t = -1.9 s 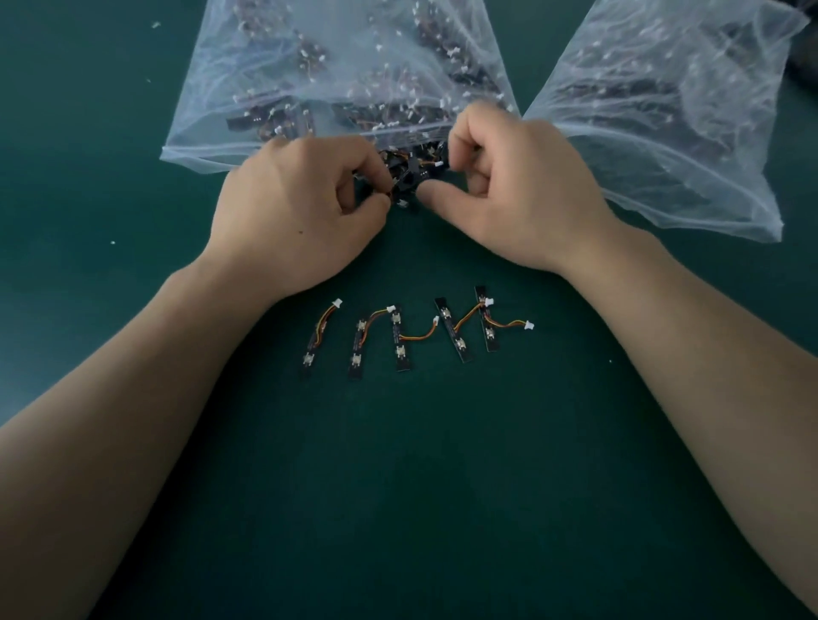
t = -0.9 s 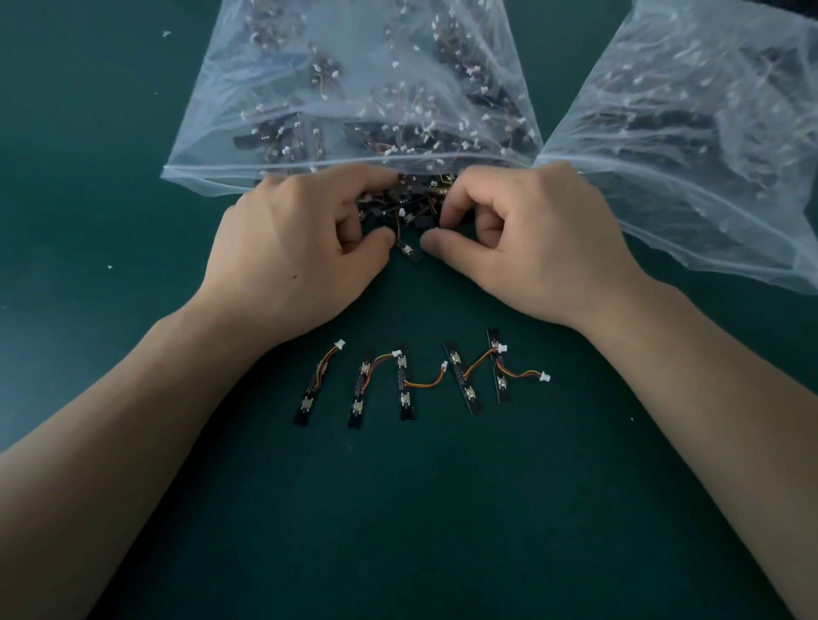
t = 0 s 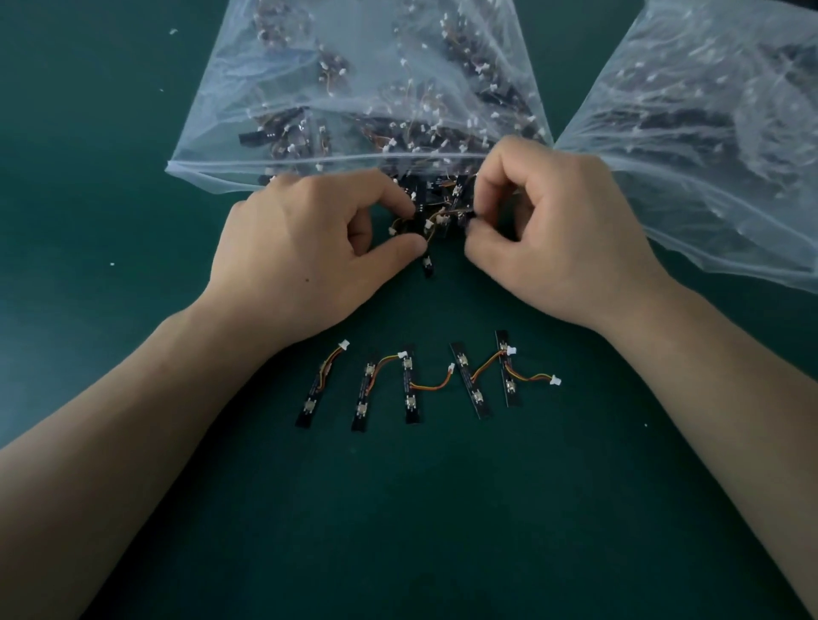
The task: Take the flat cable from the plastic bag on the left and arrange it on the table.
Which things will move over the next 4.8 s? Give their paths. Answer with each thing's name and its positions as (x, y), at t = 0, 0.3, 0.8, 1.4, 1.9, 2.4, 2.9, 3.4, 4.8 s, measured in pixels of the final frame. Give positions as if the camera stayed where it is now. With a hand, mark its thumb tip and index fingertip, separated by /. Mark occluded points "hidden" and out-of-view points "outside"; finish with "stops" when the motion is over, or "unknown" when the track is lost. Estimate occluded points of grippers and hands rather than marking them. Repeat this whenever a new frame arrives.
black flat cable strip with orange wire: hidden hidden hidden hidden hidden hidden (404, 265) (385, 283) (368, 290)
tangled bunch of black cable strips: (437, 213) (440, 213) (435, 216) (430, 217) (432, 229) (430, 222) (428, 212) (427, 218) (431, 220)
left hand: (422, 232)/(406, 210) (395, 221)/(395, 208) (392, 197)/(386, 195) (389, 216)/(381, 212) (410, 241)/(404, 236) (395, 224)/(410, 202) (387, 236)/(400, 248) (416, 300)/(397, 274) (376, 291)/(373, 284)
right hand: (472, 222)/(482, 212) (497, 211)/(467, 173) (479, 206)/(460, 198) (466, 225)/(464, 211) (441, 246)/(430, 208) (452, 251)/(469, 263) (419, 271)/(418, 266) (445, 251)/(428, 223) (448, 236)/(427, 221)

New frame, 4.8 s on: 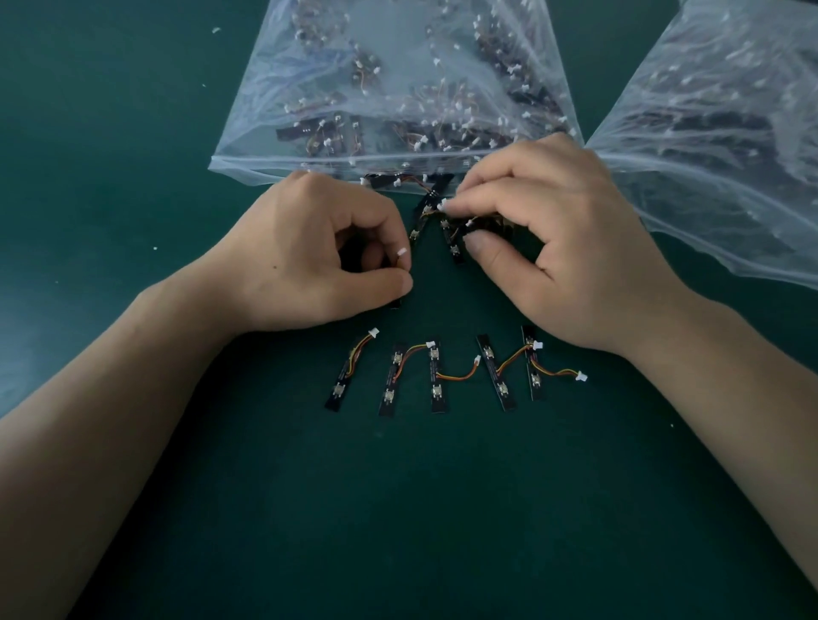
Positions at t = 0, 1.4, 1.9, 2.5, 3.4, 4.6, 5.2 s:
black flat cable strip with orange wire: (395, 281) (389, 290) (397, 291) (396, 292) (397, 284) (398, 284) (379, 296)
black flat cable strip with orange wire: (423, 221) (419, 292) (416, 294) (417, 301) (415, 301) (412, 302) (412, 308)
black flat cable strip with orange wire: hidden (447, 231) (447, 231) (447, 231) (451, 239) (451, 242) (449, 261)
tangled bunch of black cable strips: (460, 215) (468, 196) stops
left hand: (403, 283)/(400, 276) (402, 274)/(411, 270) (409, 254)/(418, 265) (417, 236)/(416, 259) (426, 298)/(420, 271) (419, 295)/(423, 272) (372, 279)/(401, 275)
right hand: (475, 231)/(455, 217) (456, 291)/(451, 282) (458, 291)/(453, 278) (455, 297)/(451, 283) (481, 240)/(475, 239) (480, 235)/(470, 231) (489, 262)/(480, 263)

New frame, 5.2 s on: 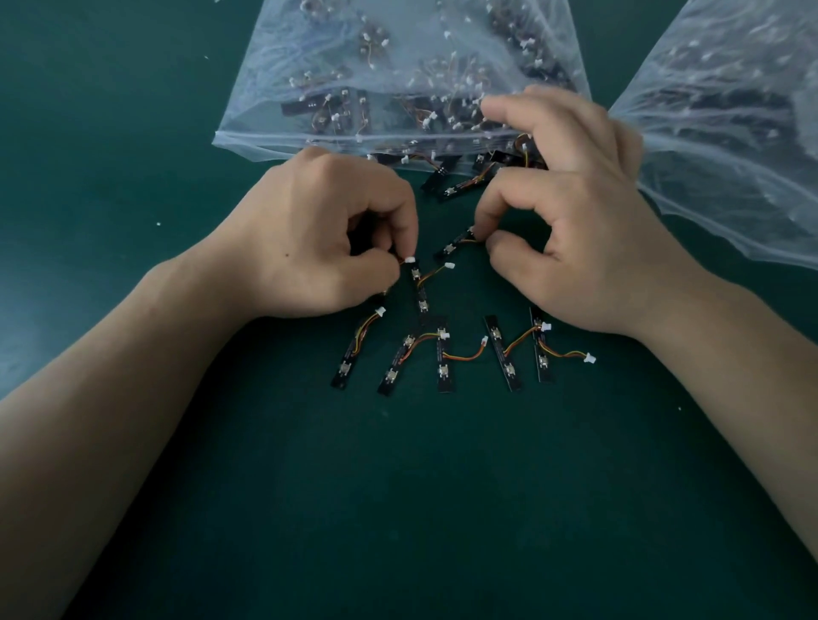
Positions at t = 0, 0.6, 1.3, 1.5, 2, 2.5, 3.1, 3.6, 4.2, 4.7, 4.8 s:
black flat cable strip with orange wire: (458, 242) (458, 241) (452, 270) (452, 270) (452, 270) (452, 270) (452, 270) (447, 274) stops
black flat cable strip with orange wire: hidden hidden hidden hidden hidden (543, 201) (507, 249) (499, 254) (490, 276) (496, 280) (500, 286)
tangled bunch of black cable strips: (486, 170) (486, 170) (486, 170) (486, 170) (510, 182) (501, 177) stops
left hand: (379, 259)/(408, 256) (432, 277)/(417, 249) (419, 274)/(417, 249) (438, 257)/(420, 240) (424, 180)/(421, 234) (430, 180)/(422, 234) (426, 181)/(429, 219) (441, 190)/(453, 238) (450, 193)/(450, 243) stops
right hand: (498, 244)/(488, 244) (496, 240)/(490, 242) (491, 242)/(476, 226) (540, 198)/(521, 142) (505, 188)/(505, 185) (550, 128)/(542, 122) (542, 209)/(513, 206) (515, 236)/(497, 228) (517, 258)/(498, 268) (517, 254)/(492, 261) (510, 260)/(488, 261)

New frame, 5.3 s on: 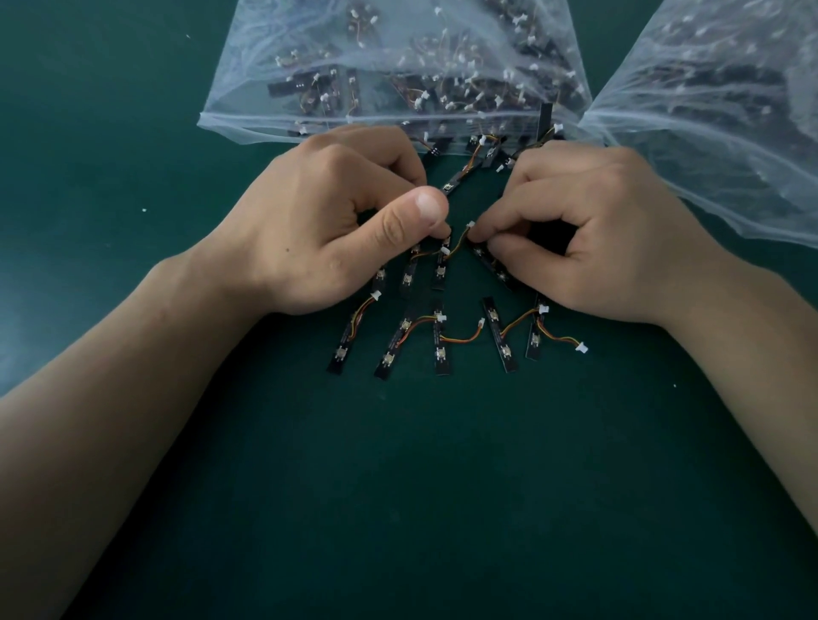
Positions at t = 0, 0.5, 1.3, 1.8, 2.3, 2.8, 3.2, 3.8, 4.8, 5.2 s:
black flat cable strip with orange wire: hidden hidden (528, 198) (528, 198) (552, 151) (602, 130) (598, 118) (534, 240) (535, 253) (535, 253)
left hand: (446, 172)/(439, 224) (445, 177)/(433, 227) (388, 124)/(426, 152) (404, 127)/(428, 164) (402, 125)/(430, 154) (400, 128)/(426, 135) (402, 125)/(430, 149) (402, 130)/(430, 155) unknown
right hand: (493, 234)/(476, 235) (480, 236)/(498, 243) (535, 171)/(519, 171) (569, 176)/(565, 157) (567, 151)/(574, 166) (613, 138)/(577, 101) (571, 132)/(562, 146) (509, 230)/(515, 201) (560, 166)/(522, 142) (548, 175)/(521, 154)

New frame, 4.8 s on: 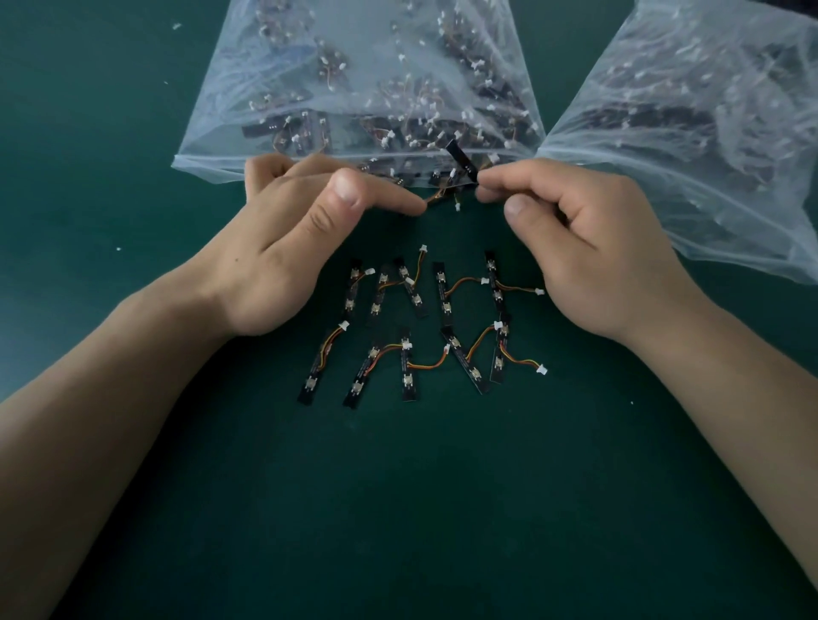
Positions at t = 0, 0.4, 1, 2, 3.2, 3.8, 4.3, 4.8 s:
black flat cable strip with orange wire: (500, 348) (500, 348) (500, 348) (500, 348) (500, 348) (502, 352) (501, 369) (501, 367)
right hand: (517, 199)/(482, 177) (506, 207)/(481, 188) (506, 192)/(473, 181) (529, 180)/(485, 207) (529, 186)/(491, 232) (496, 368)/(520, 326) (474, 362)/(460, 331) (469, 373)/(533, 372)

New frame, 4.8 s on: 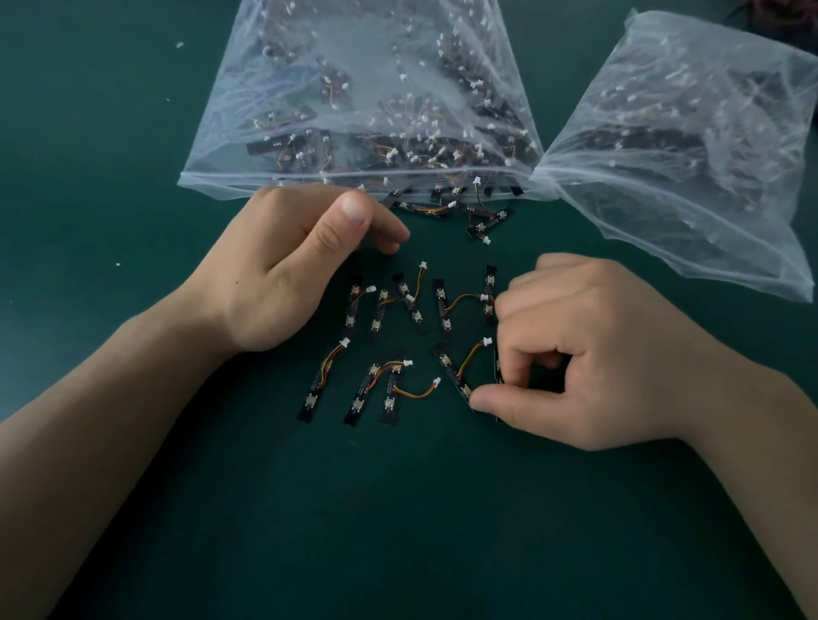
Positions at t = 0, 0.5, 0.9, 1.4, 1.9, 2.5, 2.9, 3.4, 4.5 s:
black flat cable strip with orange wire: (489, 294) (489, 294) (489, 294) (489, 294) (489, 294) (485, 300) (486, 302) (488, 299) (506, 296)
left hand: (348, 188)/(398, 229) (348, 187)/(398, 228) (349, 188)/(400, 230) (348, 189)/(398, 230) (348, 192)/(398, 235) (374, 217)/(409, 243) (378, 225)/(421, 241) (383, 235)/(425, 252) (381, 231)/(412, 252)
right hand: (469, 389)/(533, 388) (486, 403)/(508, 383) (470, 383)/(476, 372) (482, 362)/(495, 357) (516, 284)/(507, 281) (492, 314)/(482, 288) (492, 309)/(485, 294) (486, 303)/(495, 310) (534, 270)/(525, 273)

